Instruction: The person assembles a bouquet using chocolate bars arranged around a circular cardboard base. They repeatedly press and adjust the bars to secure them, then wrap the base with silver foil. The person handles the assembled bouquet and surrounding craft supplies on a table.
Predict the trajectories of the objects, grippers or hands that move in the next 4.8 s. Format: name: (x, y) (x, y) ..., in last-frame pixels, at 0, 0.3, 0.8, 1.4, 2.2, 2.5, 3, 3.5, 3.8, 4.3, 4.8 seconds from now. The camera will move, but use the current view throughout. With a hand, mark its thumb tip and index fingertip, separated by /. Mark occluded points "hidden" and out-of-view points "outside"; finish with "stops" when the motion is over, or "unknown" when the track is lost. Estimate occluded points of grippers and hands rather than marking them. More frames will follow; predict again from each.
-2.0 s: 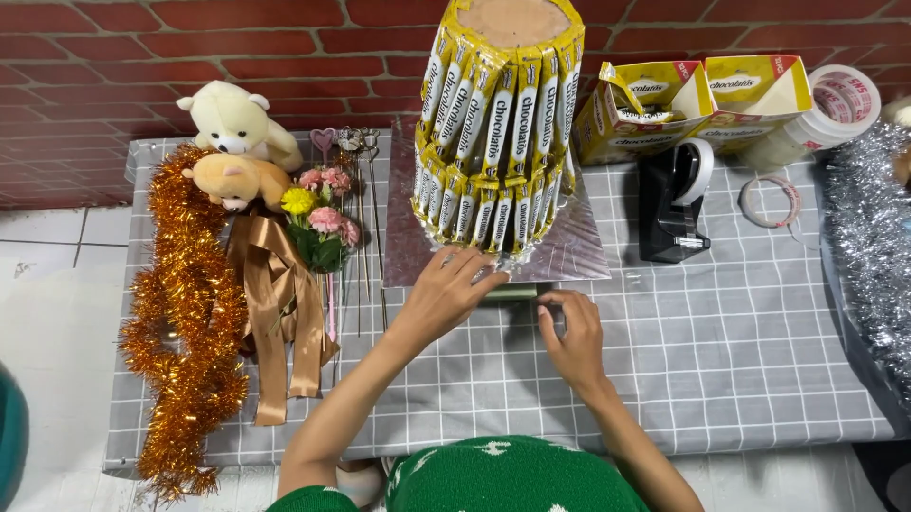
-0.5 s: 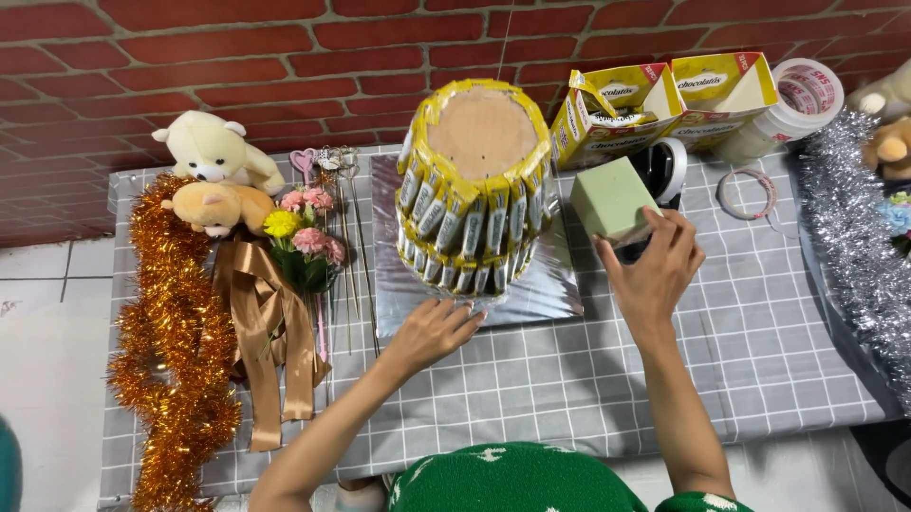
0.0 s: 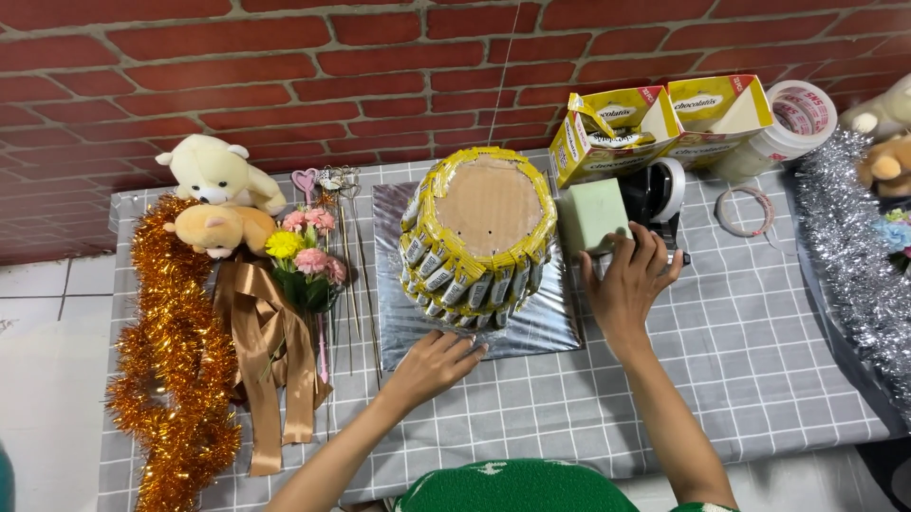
chocolate bar tower on silver foil base: (477, 245) (479, 258) (469, 277) (455, 267) (457, 274) (458, 276) (456, 276) (457, 278) (456, 279) (461, 283) (467, 283)
left hand: (473, 357)/(477, 353) (457, 364)/(482, 357) (458, 309)/(446, 249) (441, 285)/(431, 222) (381, 343)/(435, 281) (400, 339)/(455, 316) (394, 356)/(440, 299) (382, 345)/(405, 286) (394, 339)/(399, 285) (420, 331)/(432, 297) (433, 323)/(438, 284)
right hand: (584, 255)/(613, 240) (585, 246)/(601, 234) (555, 274)/(545, 212) (523, 273)/(498, 209) (570, 326)/(516, 272) (543, 346)/(485, 309) (546, 358)/(488, 321) (556, 349)/(504, 313) (570, 347)/(526, 295) (579, 339)/(555, 278) (638, 327)/(597, 269)

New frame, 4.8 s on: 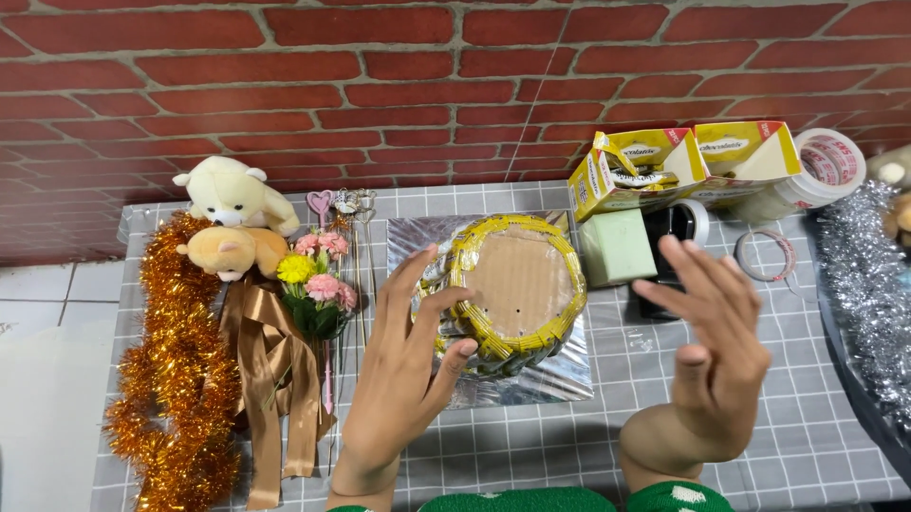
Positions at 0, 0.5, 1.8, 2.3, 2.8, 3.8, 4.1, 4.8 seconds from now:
chocolate bar tower on silver foil base: (501, 296) (514, 279) (522, 278) (522, 278) (519, 286) stops
left hand: (469, 337)/(472, 296) (482, 326)/(471, 279) (485, 323)/(453, 267) (488, 327)/(458, 267) (490, 332)/(461, 274) stops
right hand: (694, 354)/(641, 289) (713, 280)/(706, 280) (703, 300)/(696, 315) (748, 297)/(739, 298) (626, 350)/(632, 301) (564, 321)/(558, 328) stops

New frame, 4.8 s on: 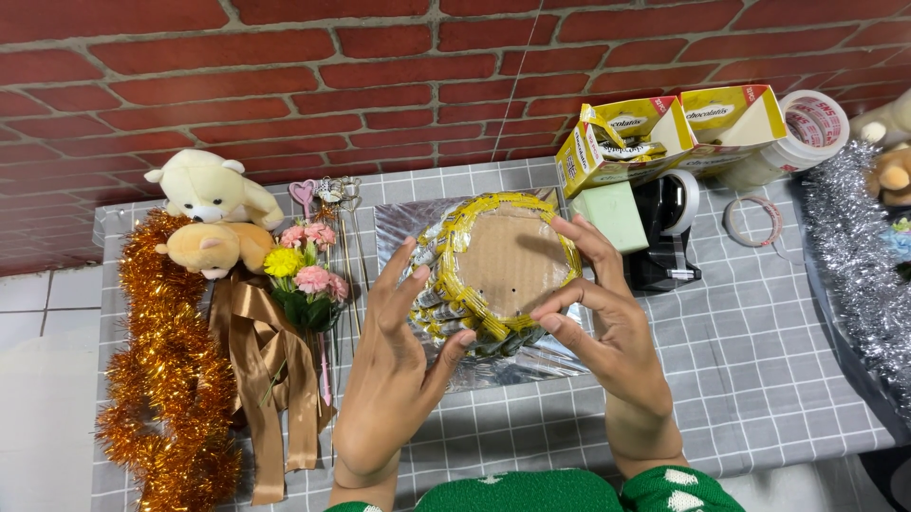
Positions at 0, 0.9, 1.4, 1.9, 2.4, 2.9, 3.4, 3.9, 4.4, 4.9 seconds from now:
chocolate bar tower on silver foil base: (497, 277) (496, 277) (495, 277) (500, 267) (510, 251) (522, 247) (520, 246) (520, 258) (516, 265) (513, 268)
left hand: (467, 332)/(428, 276) (475, 336)/(432, 273) (470, 332)/(431, 271) (515, 325)/(534, 298) (515, 316)/(516, 264) (511, 305)/(506, 252) (511, 301)/(505, 250) (498, 302)/(472, 234) (490, 304)/(463, 236) (492, 309)/(465, 236)
right hand: (541, 315)/(534, 320) (533, 315)/(538, 271) (542, 315)/(529, 304) (703, 252)/(705, 225) (695, 245)/(689, 250) (698, 252)/(693, 264) (692, 268)/(683, 274) (729, 264)/(730, 262) (545, 184)/(545, 192) (516, 181)/(518, 191)

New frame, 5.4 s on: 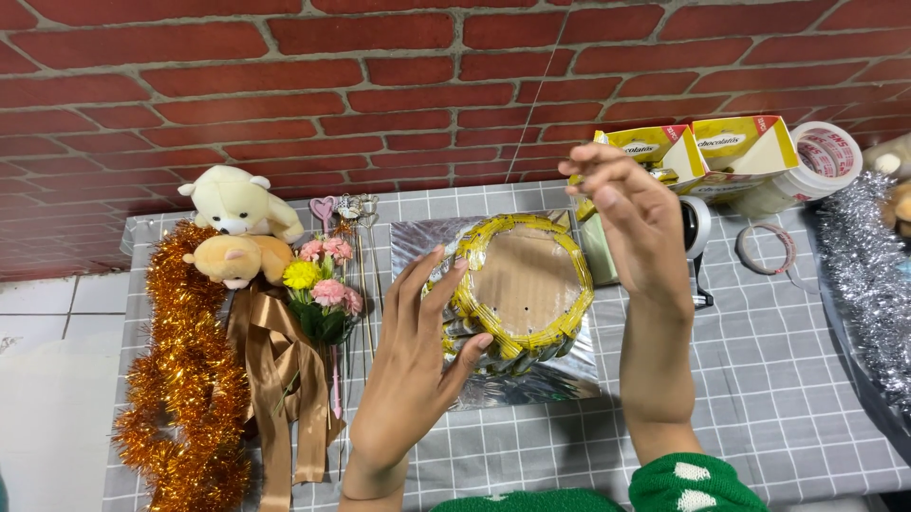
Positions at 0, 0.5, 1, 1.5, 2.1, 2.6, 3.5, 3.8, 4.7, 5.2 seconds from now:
chocolate bar tower on silver foil base: (512, 296) (515, 294) (515, 294) (510, 299) (502, 303) (498, 304) (489, 303) (490, 303) (492, 304) (512, 297)
left hand: (485, 334)/(465, 266) (485, 333)/(463, 263) (483, 332)/(461, 263) (481, 325)/(457, 265) (477, 306)/(464, 301) (448, 300)/(452, 289) (452, 302)/(446, 312) (450, 293)/(444, 307) (456, 290)/(438, 303) (421, 295)/(466, 276)
right hand: (595, 192)/(584, 192) (615, 239)/(605, 238) (524, 224)/(522, 230) (520, 264)/(518, 262) (485, 308)/(482, 283) (489, 297)/(484, 274) (468, 288)/(480, 289) (469, 281)/(481, 280) (476, 281)/(496, 261) (680, 225)/(664, 224)

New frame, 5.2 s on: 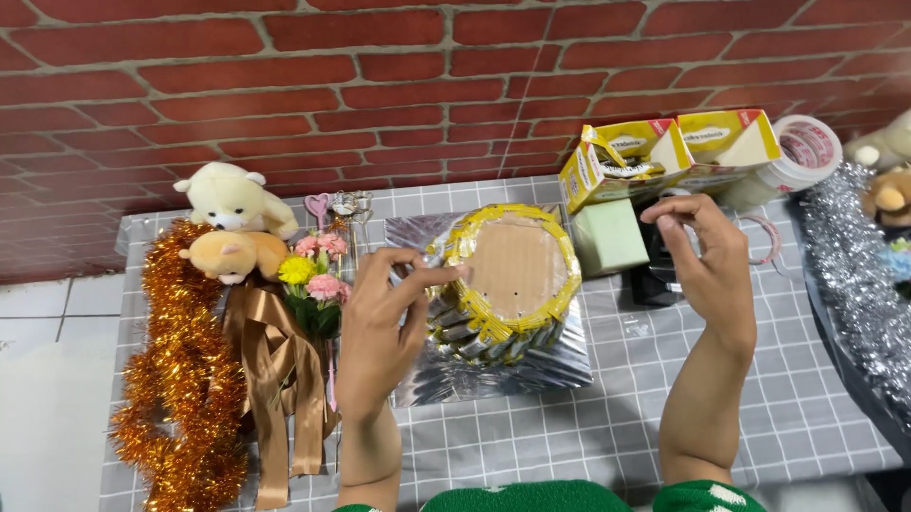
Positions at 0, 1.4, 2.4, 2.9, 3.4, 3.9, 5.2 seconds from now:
chocolate bar tower on silver foil base: (501, 287) (511, 274) (496, 283) (485, 289) (485, 288) (472, 291) (473, 287)
left hand: (413, 288)/(456, 268) (415, 287)/(453, 265) (480, 309)/(476, 277) (485, 316)/(487, 281) (435, 308)/(438, 311) (417, 263)/(411, 260) (440, 259)/(426, 254)
right hand: (665, 216)/(650, 216) (685, 291)/(678, 298) (648, 342)/(615, 292) (527, 355)/(493, 307) (533, 306)/(564, 243) (554, 295)/(579, 236) (567, 277)/(593, 221)

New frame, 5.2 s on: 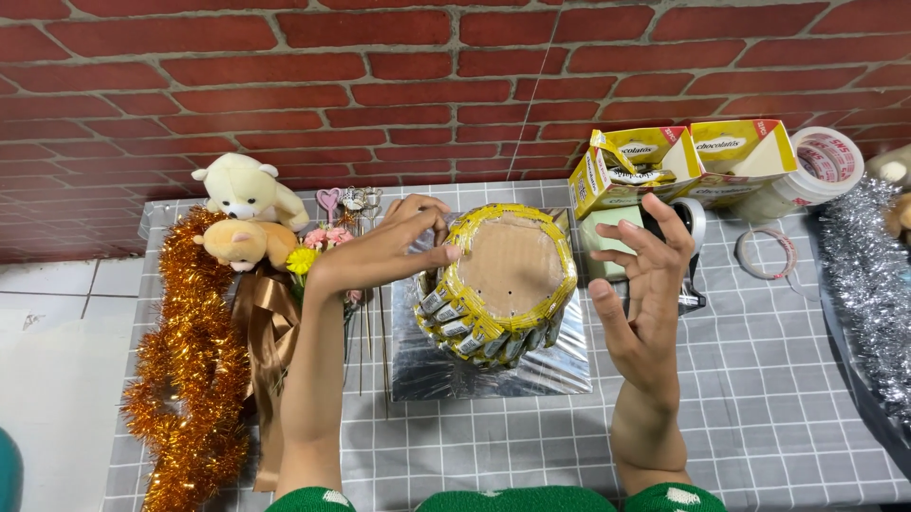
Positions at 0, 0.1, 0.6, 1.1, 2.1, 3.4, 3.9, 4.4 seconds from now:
chocolate bar tower on silver foil base: (497, 286) (497, 285) (495, 282) (506, 288) (529, 268) (541, 258) (534, 268) (526, 277)
left hand: (466, 255)/(450, 251) (465, 248)/(459, 234) (451, 244)/(434, 194) (487, 263)/(505, 216) (495, 271)/(483, 214) (497, 265)/(497, 209) (496, 281)/(495, 223) (489, 289)/(484, 229)
right hand: (593, 280)/(623, 225) (603, 278)/(633, 223) (622, 271)/(657, 214) (631, 276)/(668, 221) (712, 274)/(708, 276) (707, 300)/(706, 307) (733, 260)/(738, 256) (610, 216)/(611, 186)

